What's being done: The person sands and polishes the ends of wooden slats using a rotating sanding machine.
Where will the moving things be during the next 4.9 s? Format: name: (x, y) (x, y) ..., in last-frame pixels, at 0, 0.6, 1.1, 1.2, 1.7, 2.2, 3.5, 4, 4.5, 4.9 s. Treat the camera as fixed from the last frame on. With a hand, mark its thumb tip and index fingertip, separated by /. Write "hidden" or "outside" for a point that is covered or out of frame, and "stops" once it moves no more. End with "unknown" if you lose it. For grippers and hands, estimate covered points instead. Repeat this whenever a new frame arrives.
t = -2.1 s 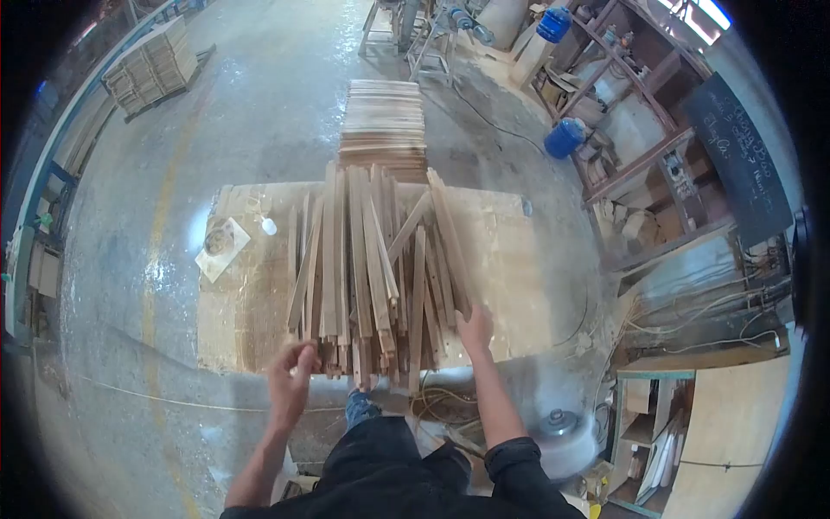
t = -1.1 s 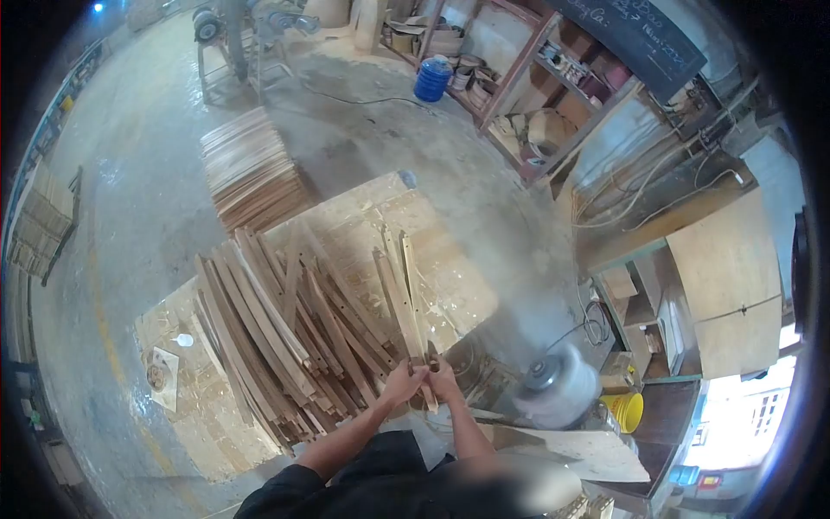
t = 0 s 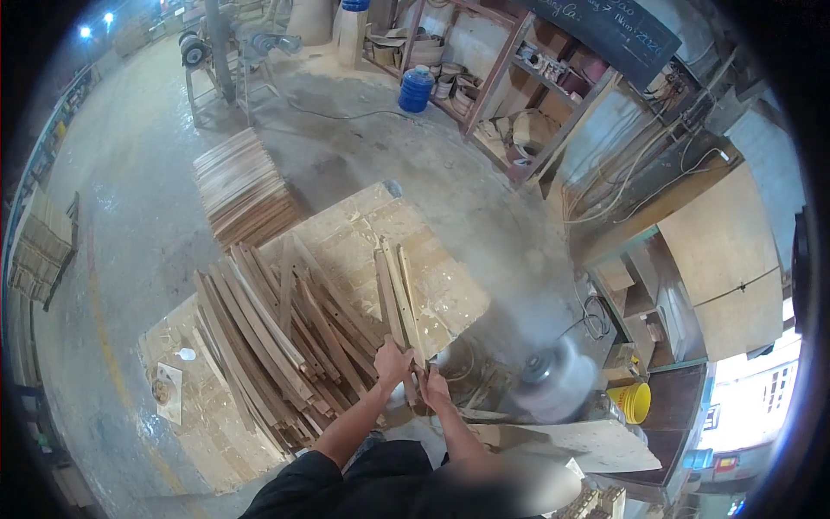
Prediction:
bundle of wooden slats: (405, 318) (403, 321) (401, 320) (402, 322) (406, 320) (406, 317) (407, 315) (527, 363) (566, 400) (610, 482)
single wooden slat: (392, 318) (387, 317) (385, 314) (386, 316) (362, 321) (297, 269) (343, 294) hidden hidden hidden
left hand: (415, 350)/(393, 343) (408, 350)/(389, 331) (412, 347)/(389, 336) (412, 347)/(390, 336) (399, 331)/(384, 317) (300, 288)/(291, 280) (397, 387)/(398, 381) (438, 394)/(438, 392) (531, 417)/(525, 424) (620, 475)/(614, 467)
right hand: (417, 369)/(429, 369) (418, 368)/(423, 371) (425, 371)/(422, 379) (424, 372)/(420, 381) (420, 368)/(426, 372) (411, 377)/(435, 357) (398, 361)/(430, 335) (509, 412)/(532, 395) (533, 441)/(551, 439) (547, 518)/(583, 506)

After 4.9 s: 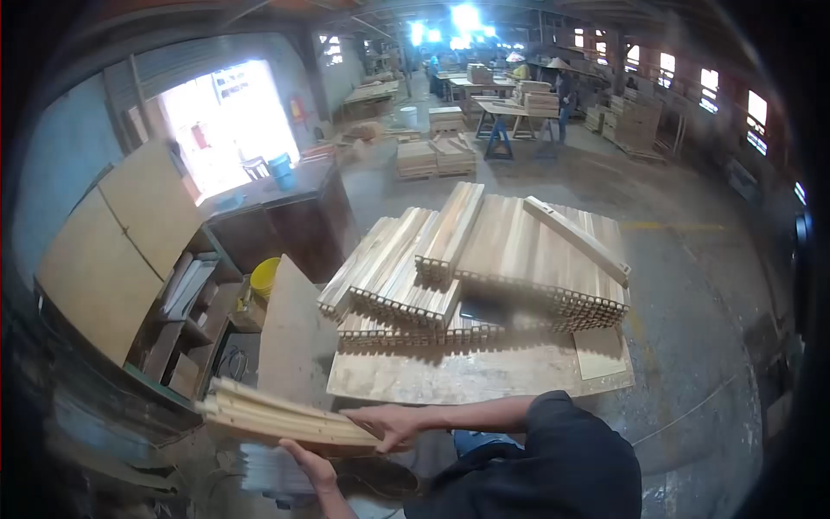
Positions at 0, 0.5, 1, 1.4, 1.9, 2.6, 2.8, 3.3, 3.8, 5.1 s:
bundle of wooden slats: (296, 422) (348, 345) (313, 483) (292, 474) (313, 476) (303, 475) (302, 475) (298, 472) (314, 472) (326, 471)
left hand: (278, 441)/(284, 418) (357, 349)/(331, 339) (317, 468)/(280, 483) (294, 456)/(265, 460) (304, 456)/(275, 461) (291, 455)/(265, 458) (288, 456)/(263, 458) (295, 454)/(269, 457) (316, 456)/(287, 460) (328, 448)/(297, 458)
right hand: (378, 454)/(342, 412) (391, 383)/(378, 345) (379, 494)/(375, 492) (332, 482)/(341, 488) (351, 474)/(364, 490) (328, 460)/(338, 489) (331, 473)/(344, 494) (340, 474)/(347, 477) (362, 476)/(371, 480) (367, 467)/(378, 483)

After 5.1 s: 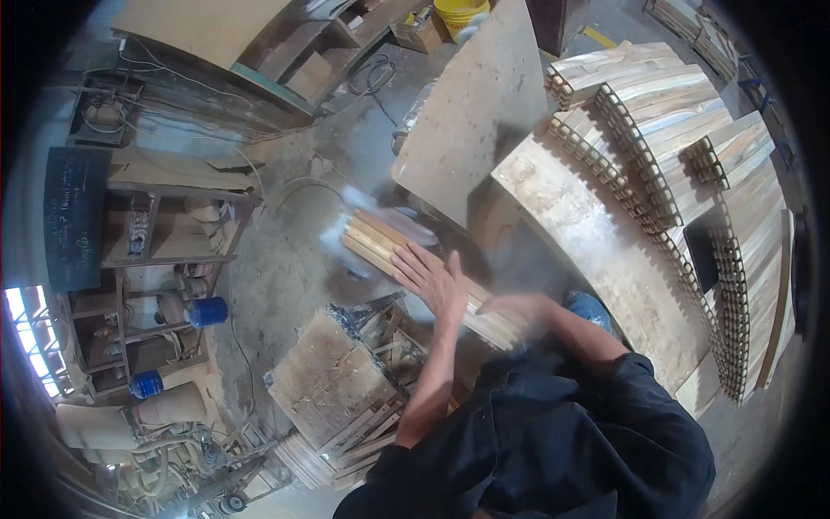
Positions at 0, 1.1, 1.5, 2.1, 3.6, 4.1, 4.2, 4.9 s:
bundle of wooden slats: (433, 282) (432, 279) (379, 245) (428, 280) (378, 241) (411, 259) (422, 266) (360, 257)
left hand: (453, 254)/(408, 246) (424, 239)/(379, 234) (370, 203)/(329, 200) (450, 246)/(398, 236) (372, 201)/(333, 198) (418, 222)/(378, 209) (433, 232)/(391, 217) (353, 212)/(319, 224)
right hand: (483, 311)/(477, 329) (485, 317)/(484, 318) (411, 258)/(410, 291) (477, 303)/(466, 333) (420, 262)/(420, 287) (463, 282)/(455, 318) (477, 293)/(467, 328) (397, 274)/(397, 285)

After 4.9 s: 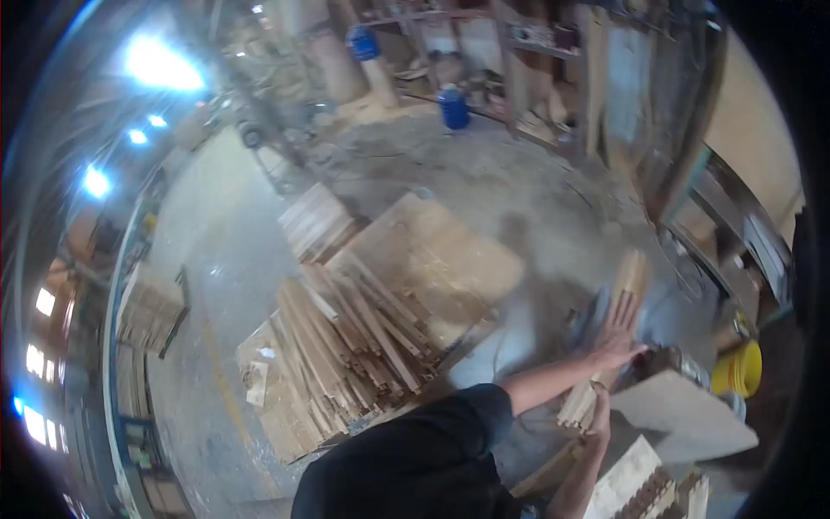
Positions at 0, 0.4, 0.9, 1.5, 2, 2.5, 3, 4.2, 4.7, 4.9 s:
bundle of wooden slats: (607, 343) (586, 374) (613, 335) (600, 354) (587, 378) (580, 400) (600, 336) (597, 415) outside outside
left hand: (644, 338)/(633, 300) (616, 392)/(617, 347) (648, 340)/(648, 299) (636, 364)/(640, 322) (622, 395)/(630, 352) (610, 420)/(617, 374) (634, 331)/(625, 296) (619, 392)/(601, 354) (655, 481)/(642, 492) (642, 493)/(638, 489)
right hand: (595, 381)/(579, 376) (562, 420)/(540, 416) (606, 371)/(581, 371) (593, 390)/(564, 382) (577, 422)/(547, 411) (555, 450)/(535, 443) (595, 365)/(573, 364) (552, 485)/(558, 487) outside outside

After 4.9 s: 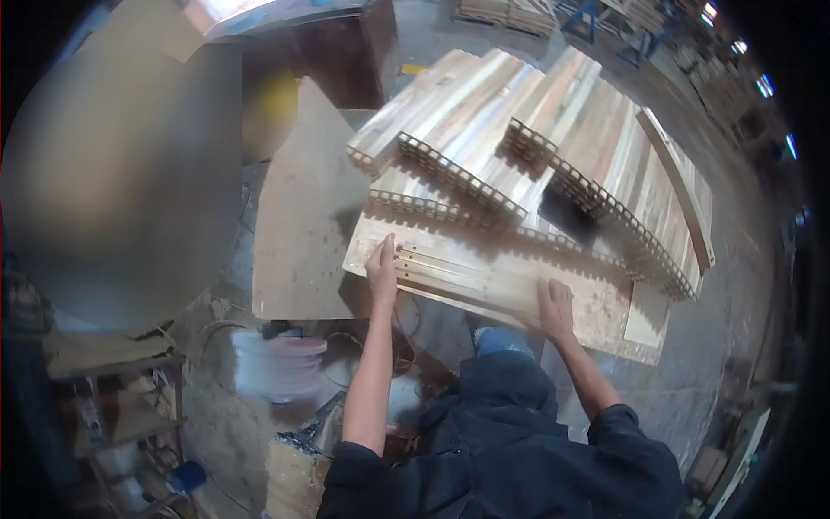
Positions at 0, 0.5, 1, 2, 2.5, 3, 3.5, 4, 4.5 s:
bundle of wooden slats: (469, 283) (479, 286) (468, 300) (308, 404) (310, 402) (305, 399) (280, 393) (274, 391) (305, 399)
left hand: (387, 239)/(391, 235) (409, 250)/(400, 235) (490, 311)/(490, 272) (297, 412)/(317, 383) (335, 402)/(342, 387) (325, 402)/(301, 402) (279, 368)/(247, 378) (249, 361)/(223, 367) (281, 367)/(250, 374)
right hand: (520, 316)/(542, 277) (551, 309)/(573, 287) (557, 352)/(570, 333) (352, 417)/(363, 433) (361, 421)/(370, 432) (357, 414)/(366, 422) (322, 409)/(335, 413) (307, 407)/(325, 419) (348, 409)/(363, 423)

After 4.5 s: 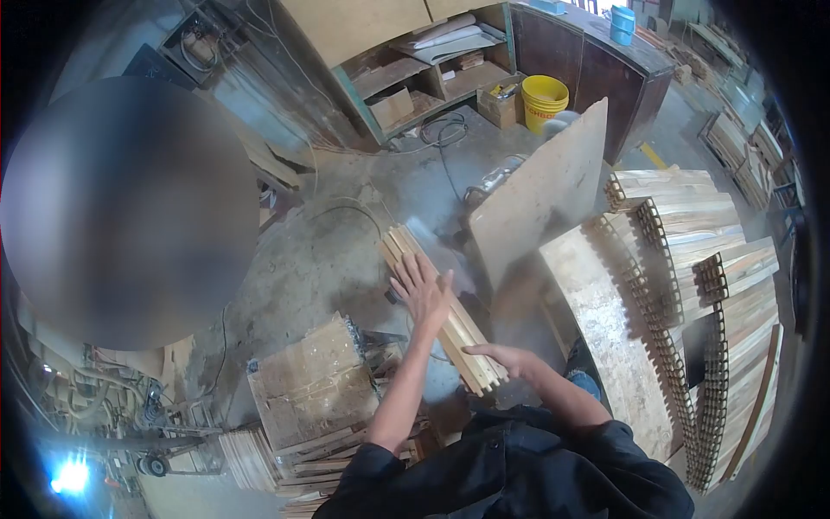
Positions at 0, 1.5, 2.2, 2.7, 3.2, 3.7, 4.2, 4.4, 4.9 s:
bundle of wooden slats: (441, 311) (419, 268) (454, 317) (417, 284) (439, 301) (426, 287) (449, 306) (455, 321) (435, 283)
left hand: (449, 272)/(414, 254) (429, 240)/(398, 227) (476, 291)/(441, 272) (424, 252)/(394, 236) (456, 273)/(426, 251) (436, 255)/(402, 241) unknown
right hand: (467, 347)/(460, 368) (446, 307)/(458, 311) (486, 361)/(494, 372) (441, 311)/(435, 336) (467, 338)/(459, 356) (450, 323)/(453, 329) (475, 348)/(482, 358) (487, 369)/(496, 376) (457, 314)/(467, 323)

